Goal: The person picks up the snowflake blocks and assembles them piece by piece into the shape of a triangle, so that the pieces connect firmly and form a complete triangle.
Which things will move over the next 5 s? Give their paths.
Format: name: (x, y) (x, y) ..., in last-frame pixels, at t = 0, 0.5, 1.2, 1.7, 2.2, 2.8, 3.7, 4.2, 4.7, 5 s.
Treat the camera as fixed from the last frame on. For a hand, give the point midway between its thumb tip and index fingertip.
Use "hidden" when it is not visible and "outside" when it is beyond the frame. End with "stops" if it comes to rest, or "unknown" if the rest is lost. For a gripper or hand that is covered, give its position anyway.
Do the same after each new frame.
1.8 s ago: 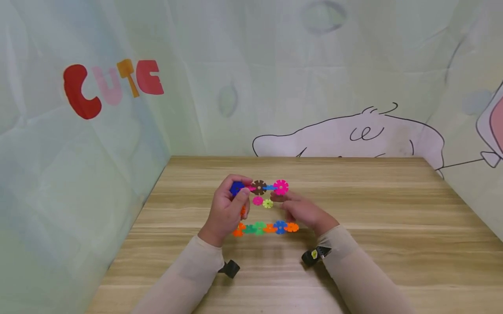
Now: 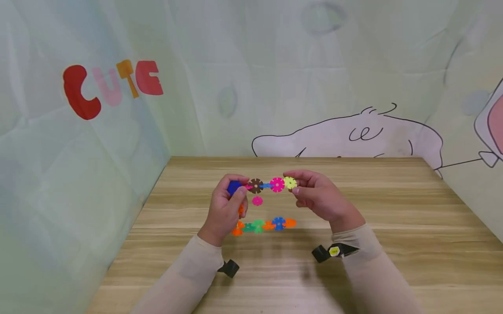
pink snowflake block: (257, 201) (257, 201) (257, 201) (257, 201) (257, 201) (273, 214) (287, 213) (298, 185) stops
right hand: (277, 183) (277, 186) (276, 184) (271, 192) (251, 199) (270, 212) (277, 214) (287, 186) (287, 181) (285, 181)

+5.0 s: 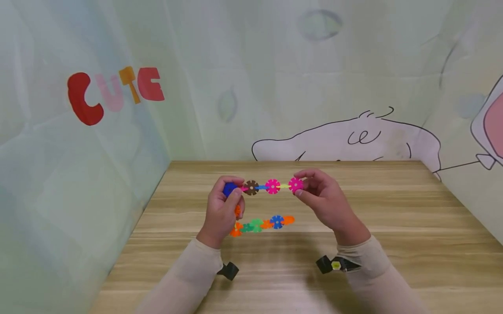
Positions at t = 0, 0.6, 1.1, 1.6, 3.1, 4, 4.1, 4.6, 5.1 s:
multicolored snowflake block assembly: (255, 207) (258, 209) (251, 201) (252, 197) (272, 203) (269, 186) (268, 185) (272, 189) (274, 207)
yellow snowflake block: (284, 186) (287, 188) (275, 174) (275, 171) (293, 179) (268, 157) (266, 156) (270, 162) (270, 186)
pink snowflake block: (296, 185) (297, 187) (285, 172) (285, 168) (303, 173) (273, 149) (271, 148) (274, 155) (273, 181)
left hand: (233, 184) (237, 189) (226, 182) (224, 181) (249, 195) (243, 183) (243, 183) (248, 197) (250, 214)
right hand: (285, 184) (286, 185) (284, 179) (274, 187) (287, 176) (274, 194) (273, 196) (277, 199) (279, 214)

